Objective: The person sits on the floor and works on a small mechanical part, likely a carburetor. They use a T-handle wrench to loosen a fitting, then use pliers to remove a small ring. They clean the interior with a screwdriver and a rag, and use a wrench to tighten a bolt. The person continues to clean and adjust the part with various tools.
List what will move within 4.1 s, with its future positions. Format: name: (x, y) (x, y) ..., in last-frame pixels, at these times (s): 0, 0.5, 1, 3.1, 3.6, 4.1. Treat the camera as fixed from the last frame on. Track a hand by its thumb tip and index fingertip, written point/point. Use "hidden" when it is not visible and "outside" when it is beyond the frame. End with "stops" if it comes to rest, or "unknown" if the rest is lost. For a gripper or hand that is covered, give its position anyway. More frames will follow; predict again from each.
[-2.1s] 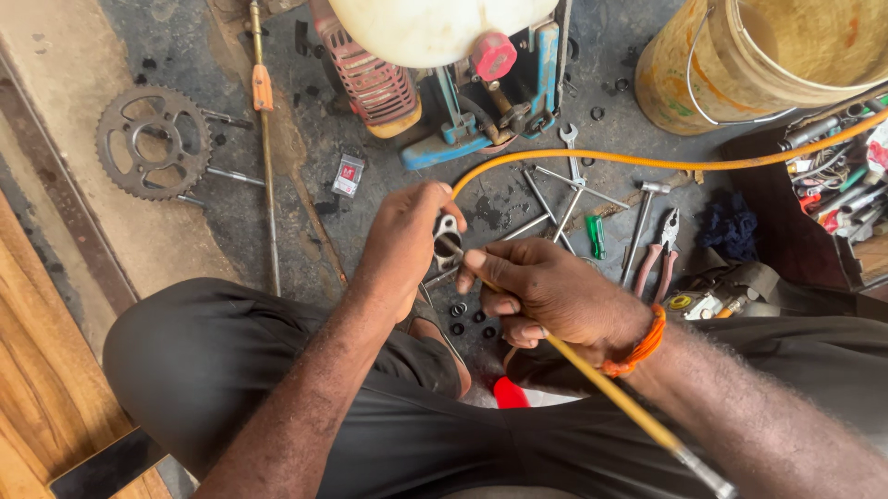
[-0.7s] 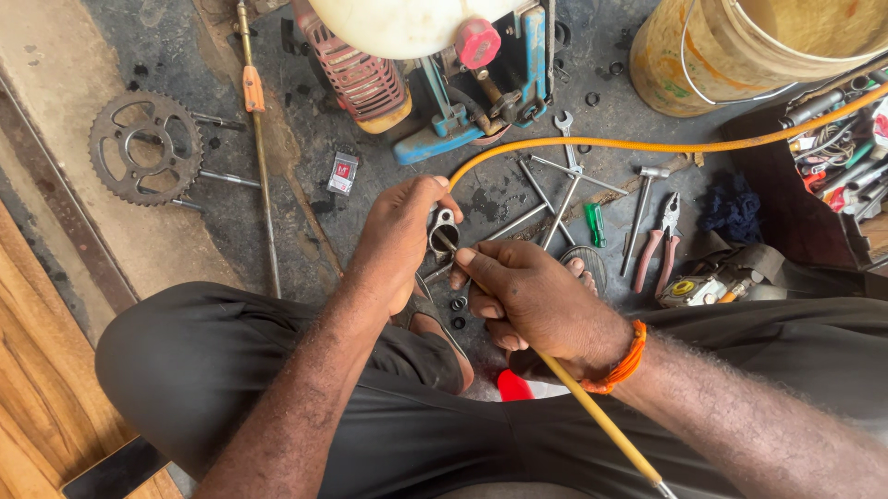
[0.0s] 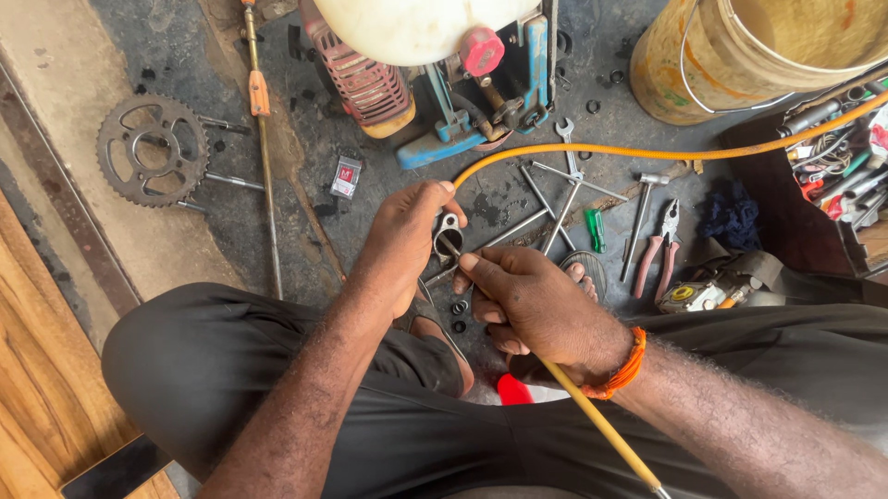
small flanged metal pump housing: (445, 238) (446, 237) (442, 237) hidden (245, 291) (84, 290)
left hand: (442, 187)/(454, 216) (439, 186)/(454, 214) (437, 183)/(450, 208) (368, 249)/(359, 222) (216, 280)/(238, 276) outside/(77, 246)

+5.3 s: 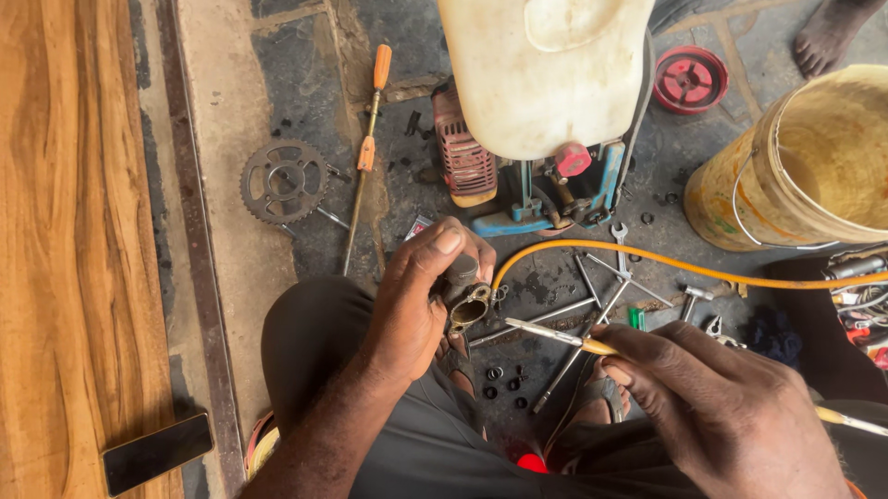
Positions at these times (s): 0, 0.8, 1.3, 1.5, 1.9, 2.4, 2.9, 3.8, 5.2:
small flanged metal pump housing: (465, 294) (499, 297) (495, 307) (493, 300) (467, 286) (481, 285) (482, 295) (466, 317) (393, 259)
long yellow screwdriver: (694, 374) (716, 393) (658, 407) (628, 404) (586, 439) (620, 454) (624, 442) (827, 482) (686, 341)
left hand: (449, 238)/(465, 274) (490, 246)/(484, 290) (498, 267)/(491, 295) (481, 259)/(480, 288) (433, 237)/(470, 256) (453, 248)/(482, 265) (468, 245)/(490, 278) (457, 274)/(479, 299) (391, 263)/(407, 252)
right hand: (623, 386)/(612, 336) (601, 376)/(577, 299) (566, 385)/(555, 338) (546, 366)/(532, 351) (539, 354)/(510, 392) (561, 345)/(541, 385) (554, 339)/(530, 379) (713, 254)/(695, 274) (730, 344)/(748, 347)

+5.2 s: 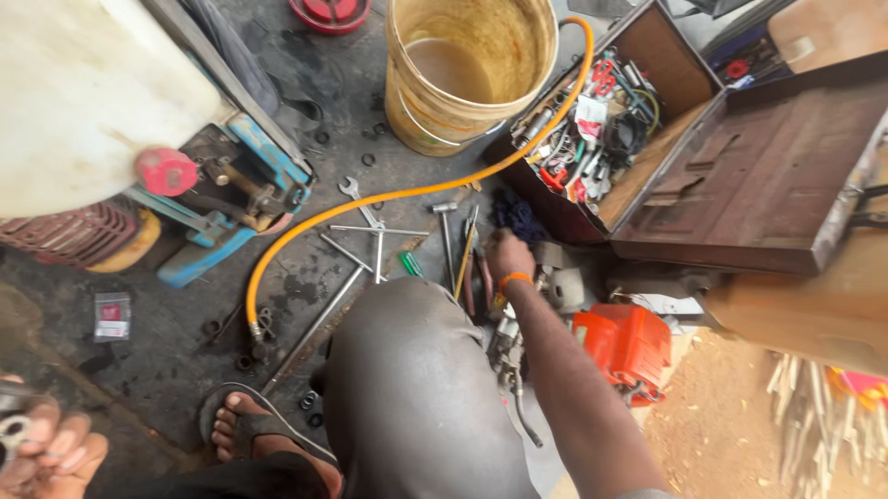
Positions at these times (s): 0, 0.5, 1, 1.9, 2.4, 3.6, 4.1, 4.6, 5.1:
small flanged metal pump housing: (14, 420) (59, 394) (92, 423) outside (69, 467) (31, 498) (101, 437) (126, 433) (9, 438)
dark blue rag: (516, 218) (516, 218) (472, 200) (292, 496) outside (258, 464) (45, 497) (205, 402) outside
left hand: (13, 428)/(36, 393) outside/(79, 356) (9, 402)/(80, 380) outside/(81, 481) (119, 430)/(111, 427) outside/(32, 459) outside/(111, 375) (87, 413)/(167, 383) outside/(49, 396)
right hand: (480, 238)/(494, 231) (484, 212)/(500, 201) (492, 208)/(487, 146) (275, 498)/(226, 476) outside/(177, 483) (259, 458)/(263, 394) outside/(94, 421) (253, 356)/(232, 328) outside/(141, 490)

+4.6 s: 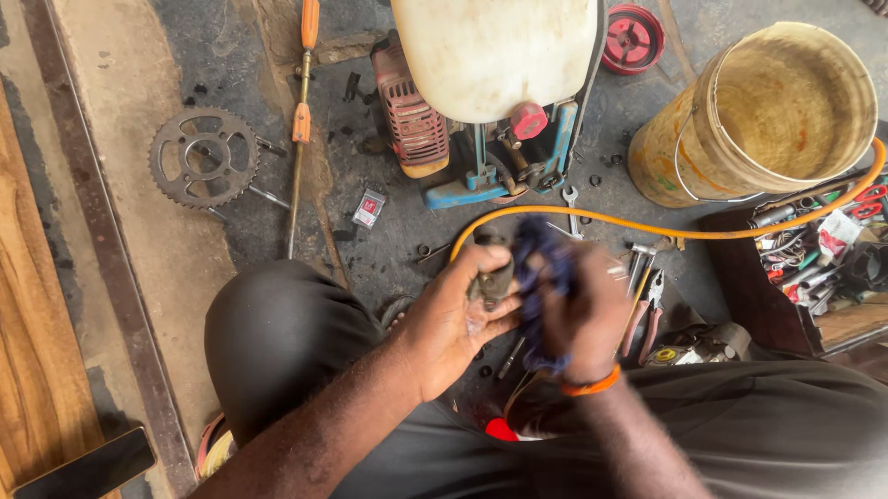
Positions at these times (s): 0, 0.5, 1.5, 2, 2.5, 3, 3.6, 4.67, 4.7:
small flanged metal pump housing: (491, 276) (479, 236) (471, 249) (468, 250) (444, 249) (427, 241) (414, 244) (459, 179) (470, 174)
dark blue rag: (542, 284) (472, 321) (514, 251) (556, 271) (594, 289) (628, 306) stops
steel T-handle wrench: (543, 301) (543, 301) (543, 301) (543, 301) (543, 301) (543, 301) (543, 301) (587, 276) (597, 275)
left hand: (494, 249)/(518, 259) (452, 200)/(506, 224) (462, 229)/(492, 241) (444, 227)/(476, 235) (412, 200)/(461, 226) (390, 191)/(442, 212) (380, 194)/(424, 218) (422, 152)/(454, 157) (431, 147)/(461, 150)
right hand: (556, 276)/(568, 246) (456, 329)/(464, 320) (515, 266)/(525, 241) (608, 274)/(630, 262) (583, 254)/(592, 253) (570, 279)/(582, 279) (603, 298)/(645, 292) (596, 240)/(571, 248) (605, 239)/(579, 245)

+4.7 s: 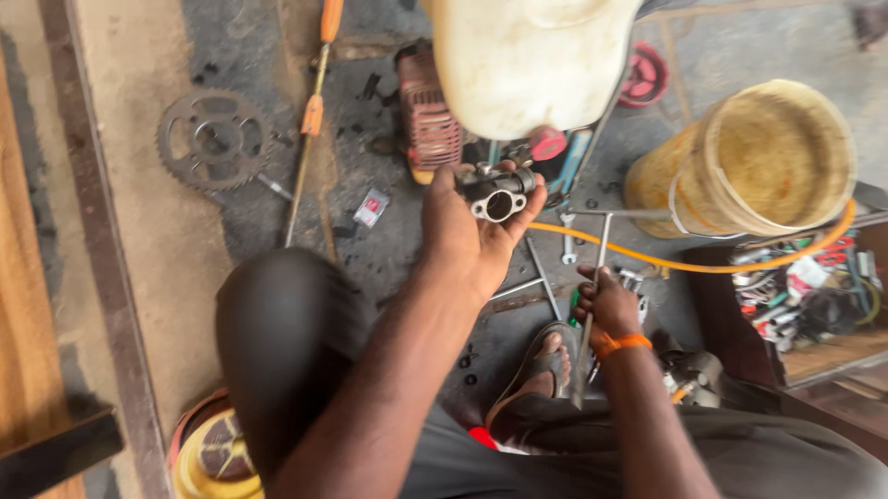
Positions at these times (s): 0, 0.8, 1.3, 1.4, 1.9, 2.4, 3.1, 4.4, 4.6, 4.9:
small flanged metal pump housing: (495, 193) (518, 215) (521, 216) (516, 211) (517, 213) (520, 214) (534, 217) (515, 228) (496, 238) (469, 251)
steel T-handle wrench: (594, 298) (587, 294) (587, 296) (616, 322) (593, 319) (593, 327) (558, 310) (662, 257) (602, 299) (592, 299)
left hand: (461, 162)/(489, 169) (498, 199)/(517, 197) (495, 197)/(516, 195) (492, 195)/(512, 192) (495, 202)/(512, 196) (499, 196)/(516, 190) (520, 193)/(542, 192) (507, 200)/(525, 210) (453, 251)/(439, 256) (402, 274)/(392, 282)
right hand: (603, 264)/(578, 267) (608, 338)/(608, 320) (603, 346)/(609, 327) (622, 359)/(628, 340) (606, 358)/(616, 336) (601, 354)/(608, 332) (568, 343)/(570, 320) (676, 233)/(659, 243) (619, 257)/(608, 270) (593, 261)/(593, 271)

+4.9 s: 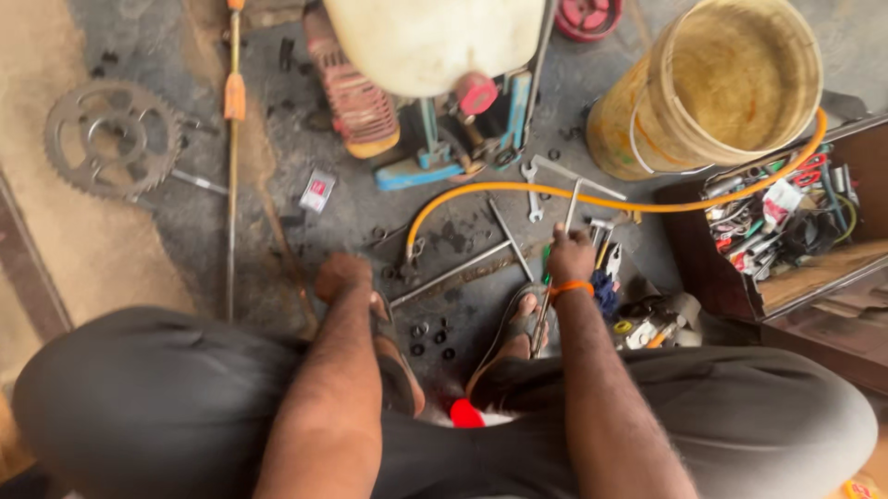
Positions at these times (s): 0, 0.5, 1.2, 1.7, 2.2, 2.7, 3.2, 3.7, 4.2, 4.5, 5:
small flanged metal pump housing: (418, 223) (385, 248) (437, 215) (434, 216) (429, 215) (355, 211) (395, 207) (393, 221) (400, 251) (411, 252) (370, 229)
dark blue rag: (604, 292) (604, 292) (604, 292) (604, 292) (604, 292) (604, 292) (568, 280) (575, 202) (579, 180) stops
steel T-handle wrench: (562, 254) (548, 265) (568, 253) (569, 264) (557, 277) stops
pink-handled pliers: (613, 263) (613, 263) (613, 263) (613, 263) (613, 263) (603, 281) (593, 298) (638, 243) (665, 260) (682, 220) (534, 235)
left hand: (356, 257)/(349, 266) (368, 215)/(384, 224) (398, 180)/(451, 184) (398, 176)/(441, 189) (415, 176)/(432, 180) (334, 157)/(363, 179) (360, 161)/(408, 176) (363, 168)/(408, 188) (372, 196)/(414, 214) (386, 199)/(422, 214) (309, 172)/(392, 186)
right hand: (555, 214)/(557, 225) (545, 225)/(540, 238) (565, 268)/(571, 247) (569, 270)/(589, 263) (562, 227)/(558, 232) (591, 246)/(599, 257) (581, 267)/(599, 279) (658, 213)/(645, 212) (707, 222)/(701, 229) (713, 210)/(707, 216) (523, 253)/(515, 263)

